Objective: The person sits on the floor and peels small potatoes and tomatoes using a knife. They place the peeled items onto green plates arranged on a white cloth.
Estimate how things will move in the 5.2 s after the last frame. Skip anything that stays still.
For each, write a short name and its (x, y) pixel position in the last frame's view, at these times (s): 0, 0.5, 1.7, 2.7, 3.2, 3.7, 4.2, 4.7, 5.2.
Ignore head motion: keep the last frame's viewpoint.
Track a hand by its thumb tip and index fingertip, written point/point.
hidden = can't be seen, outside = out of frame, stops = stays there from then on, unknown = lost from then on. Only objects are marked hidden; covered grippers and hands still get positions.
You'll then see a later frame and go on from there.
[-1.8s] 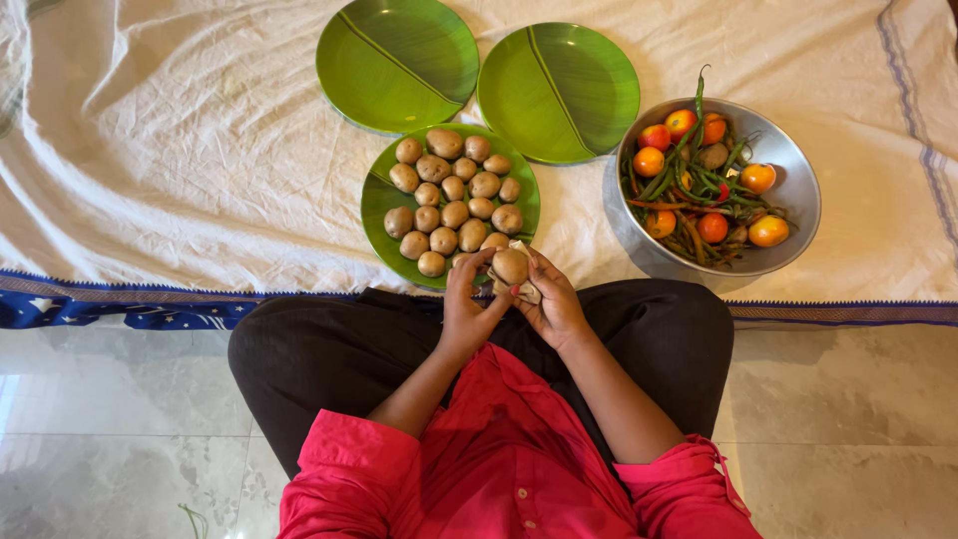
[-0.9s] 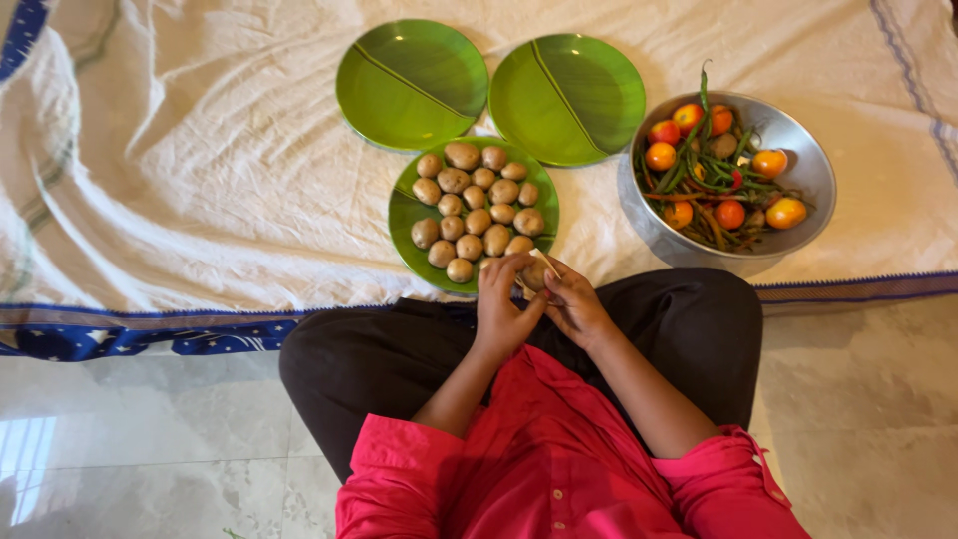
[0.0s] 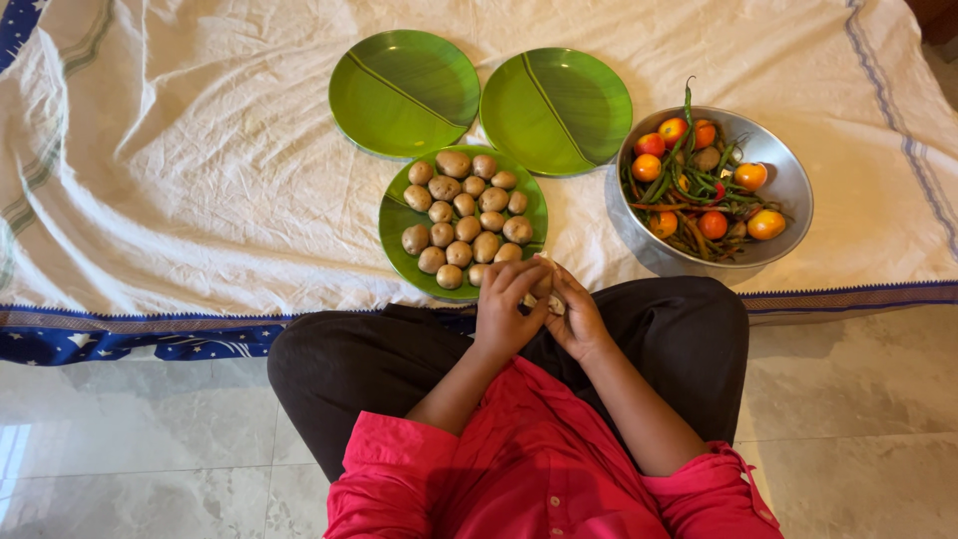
small round brown potato: (539, 281) (540, 276) (528, 279) (531, 285) (529, 273) (527, 270) (529, 283) (525, 274) (522, 268)
small white wiping cloth: (551, 301) (550, 299) (545, 300) (543, 297) (542, 292) (546, 294) (541, 301) (542, 268) (545, 271)
left hand: (544, 295)/(545, 265) (544, 290)/(531, 255) (536, 291)/(522, 253) (534, 296)/(539, 262) (530, 284)/(513, 253) (539, 288)/(513, 255) (521, 299)/(533, 263) (529, 292)/(508, 253) (531, 284)/(509, 248)
right hand: (560, 274)/(542, 261) (559, 270)/(539, 266) (545, 272)/(530, 264) (546, 269)/(532, 261) (546, 266)/(530, 253) (550, 266)/(534, 259) (546, 268)/(526, 263) (539, 273)/(531, 256) (538, 273)/(532, 255)

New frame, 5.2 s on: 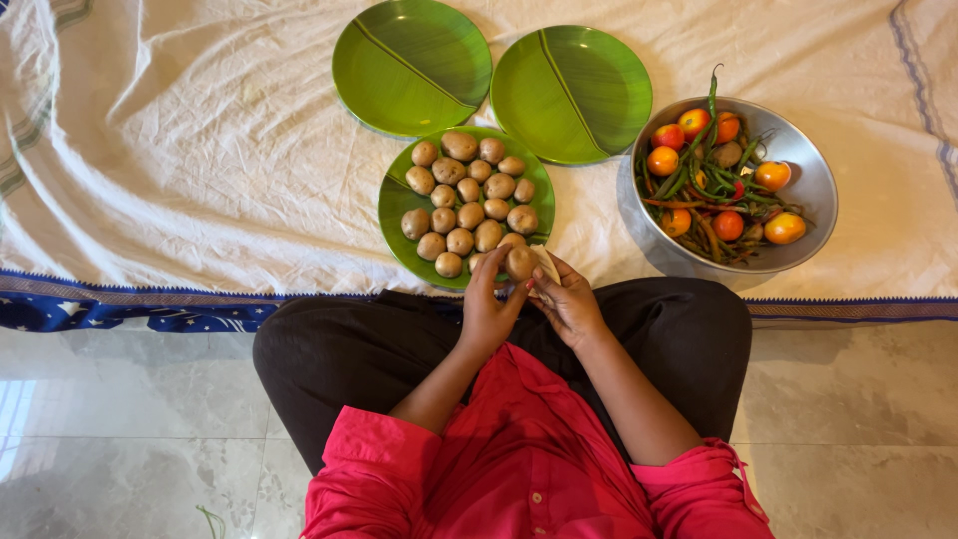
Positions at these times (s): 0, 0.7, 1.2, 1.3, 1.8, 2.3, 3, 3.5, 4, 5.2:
small round brown potato: (521, 264) (527, 268) (530, 272) (529, 274) (527, 271) (523, 269) (530, 275) (518, 270) (524, 279) (522, 288)
small white wiping cloth: (545, 266) (545, 285) (547, 294) (546, 295) (544, 291) (544, 288) (546, 293) (541, 277) (541, 297) (537, 307)
left hand: (529, 281)/(508, 243) (530, 286)/(514, 252) (533, 295)/(518, 251) (535, 297)/(525, 253) (531, 290)/(514, 254) (527, 291)/(508, 250) (535, 294)/(522, 258) (532, 289)/(506, 250) (523, 302)/(517, 256) (521, 309)/(521, 274)

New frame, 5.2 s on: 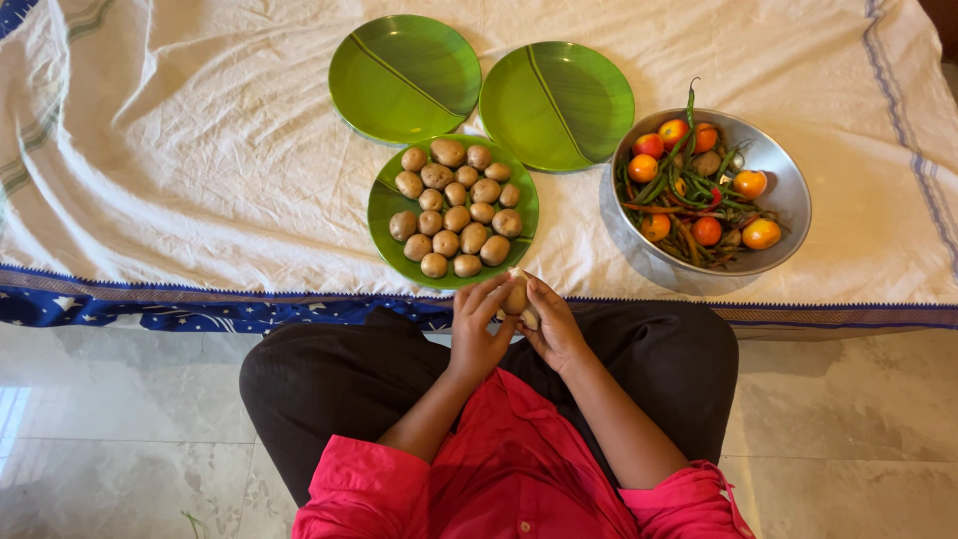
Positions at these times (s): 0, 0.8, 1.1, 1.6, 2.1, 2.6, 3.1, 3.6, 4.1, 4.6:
small round brown potato: (513, 296) (512, 289) (506, 276) (497, 252) (496, 256) (489, 253) (503, 258) (501, 262) (506, 258) (496, 254)
small white wiping cloth: (528, 316) (529, 306) (521, 294) (520, 263) (510, 255) (513, 264) (517, 278) (519, 282) (516, 254) (515, 262)
left hand: (512, 316)/(512, 282) (512, 310)/(506, 270) (506, 296)/(497, 257) (504, 269)/(480, 238) (501, 271)/(488, 236) (499, 266)/(474, 230) (506, 276)/(487, 239) (508, 274)/(492, 239) (509, 275)/(497, 239) (502, 270)/(481, 236)
right hand: (534, 284)/(517, 274) (531, 274)/(515, 267) (520, 262)/(506, 256) (521, 248)/(511, 235) (511, 254)/(501, 241) (513, 254)/(504, 239) (519, 251)/(506, 239) (525, 250)/(505, 246) (513, 255)/(507, 236) (516, 259)/(507, 241)

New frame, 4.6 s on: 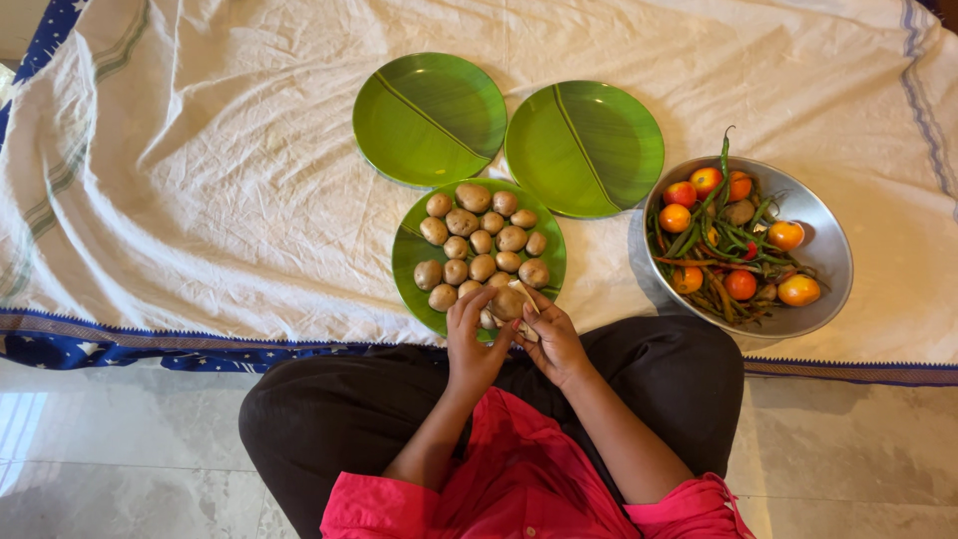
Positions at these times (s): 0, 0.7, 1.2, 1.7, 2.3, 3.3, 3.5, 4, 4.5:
small white wiping cloth: (527, 307) (529, 312) (526, 316) (525, 310) (524, 299) (521, 327) (521, 312) (520, 327) (531, 332)
left hand: (513, 323)/(492, 289) (519, 325)/(495, 290) (516, 331)/(500, 293) (517, 325)/(490, 289) (515, 335)/(511, 295) (501, 330)/(503, 295) (505, 334)/(503, 296) (509, 325)/(487, 290) (516, 328)/(500, 294)

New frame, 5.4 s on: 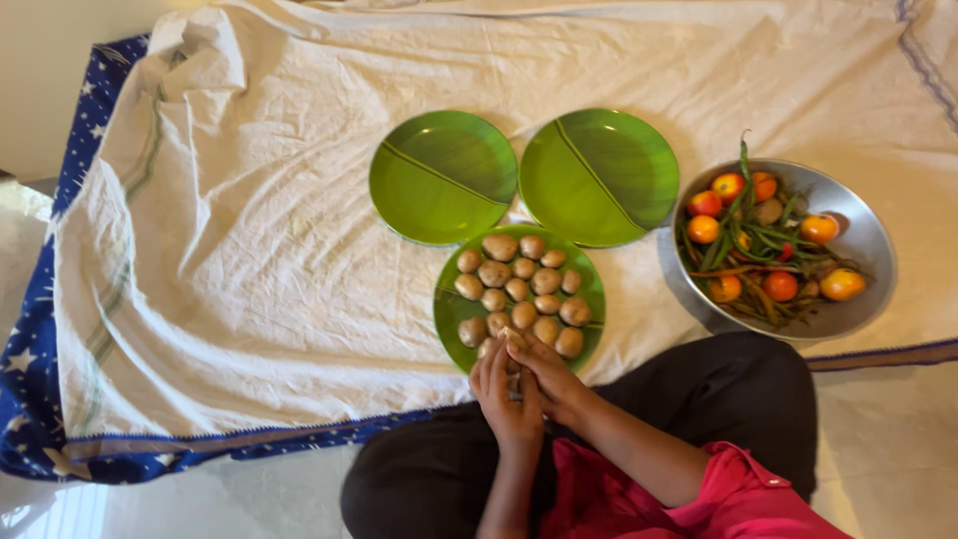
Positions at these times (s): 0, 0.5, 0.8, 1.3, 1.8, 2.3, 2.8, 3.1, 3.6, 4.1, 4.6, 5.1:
small round brown potato: (510, 359) (545, 360) (544, 362) (550, 371) (545, 368) (551, 368) (547, 363) (556, 373) (542, 364) (415, 308) (439, 309) (441, 310)
small white wiping cloth: (510, 340) (567, 369) (569, 376) (568, 381) (568, 381) (560, 361) (569, 372) (567, 360) (567, 366) (560, 371) stops
left hand: (523, 371)/(507, 341) (560, 383)/(535, 353) (559, 394)/(535, 362) (563, 395)/(543, 365) (565, 393)/(543, 365) (563, 394)/(539, 359) (563, 389)/(540, 364) (571, 402)/(563, 373) (563, 386)/(537, 356) (434, 311)/(400, 296) (456, 309)/(430, 298) (460, 311)/(427, 301)
right hand: (514, 345)/(498, 330) (568, 359)/(551, 340) (567, 359)/(551, 342) (565, 367)/(551, 344) (563, 360)/(549, 344) (565, 371)/(548, 345) (568, 362)/(554, 340) (571, 363)/(556, 343) (563, 363)/(552, 346) stops

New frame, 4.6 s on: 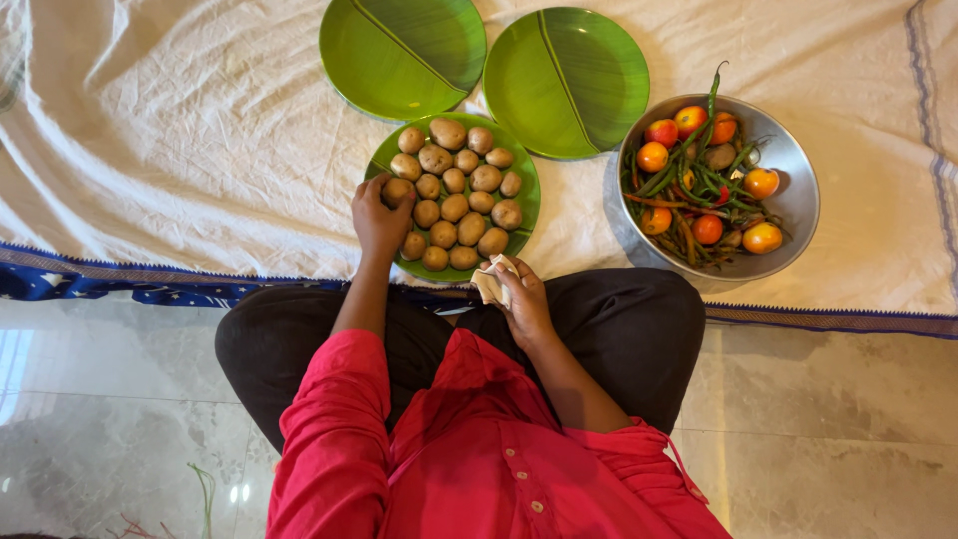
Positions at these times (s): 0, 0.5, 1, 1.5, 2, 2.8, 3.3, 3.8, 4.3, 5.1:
small white wiping cloth: (493, 280) (492, 280) (492, 277) (505, 276) (626, 237) (717, 141) (713, 144) (739, 150) (559, 244) (529, 261)
oval brown potato: (718, 156) (718, 156) (718, 156) (718, 156) (718, 156) hidden hidden (721, 137) (536, 218) (517, 294)
left hand: (411, 194)/(388, 175) (413, 194)/(381, 174) (419, 204)/(392, 188) (417, 208)/(392, 188) (417, 219)/(401, 197) (443, 219)/(446, 209) (443, 218)/(443, 205) (447, 220)/(446, 206) (478, 270)/(458, 218) (526, 334)/(492, 277)
right hand: (501, 266)/(494, 257) (500, 266)/(493, 258) (500, 264)/(492, 257) (513, 261)/(506, 254) (619, 237)/(627, 220) (721, 162)/(722, 134) (713, 159)/(722, 135) (743, 123)/(741, 115) (556, 202)/(531, 205) (539, 258)/(524, 247)

